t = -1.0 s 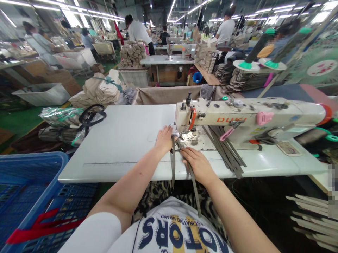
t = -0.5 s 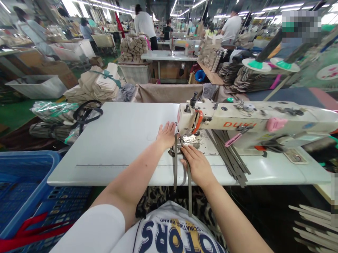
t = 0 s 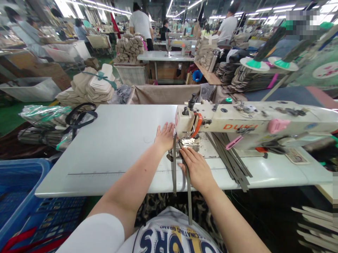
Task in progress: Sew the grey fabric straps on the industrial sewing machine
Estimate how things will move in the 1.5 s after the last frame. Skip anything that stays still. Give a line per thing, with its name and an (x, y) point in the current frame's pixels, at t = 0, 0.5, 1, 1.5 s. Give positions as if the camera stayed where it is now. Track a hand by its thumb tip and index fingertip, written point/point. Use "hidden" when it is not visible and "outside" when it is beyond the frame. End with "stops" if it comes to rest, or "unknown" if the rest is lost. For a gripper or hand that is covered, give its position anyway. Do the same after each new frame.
grey fabric strap: (188, 183) (187, 181) (189, 180) (184, 159)
grey fabric strap: hidden (174, 164) (173, 163) (167, 159)

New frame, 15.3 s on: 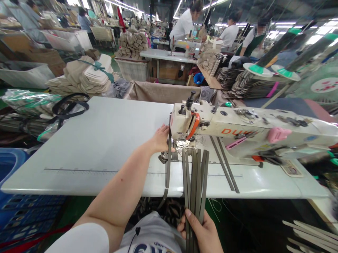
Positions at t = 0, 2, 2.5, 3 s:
left hand: (173, 150)/(174, 132) (172, 134)/(174, 134) unknown
right hand: (186, 206)/(185, 218) (181, 194)/(183, 199) (182, 194)/(182, 200) (186, 201)/(184, 203)

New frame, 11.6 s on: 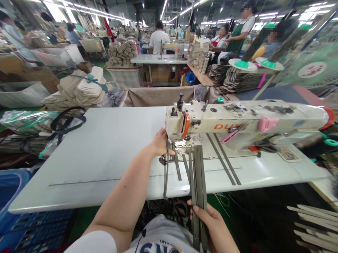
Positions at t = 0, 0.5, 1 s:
grey fabric strap: (177, 163) (169, 148) (163, 134)

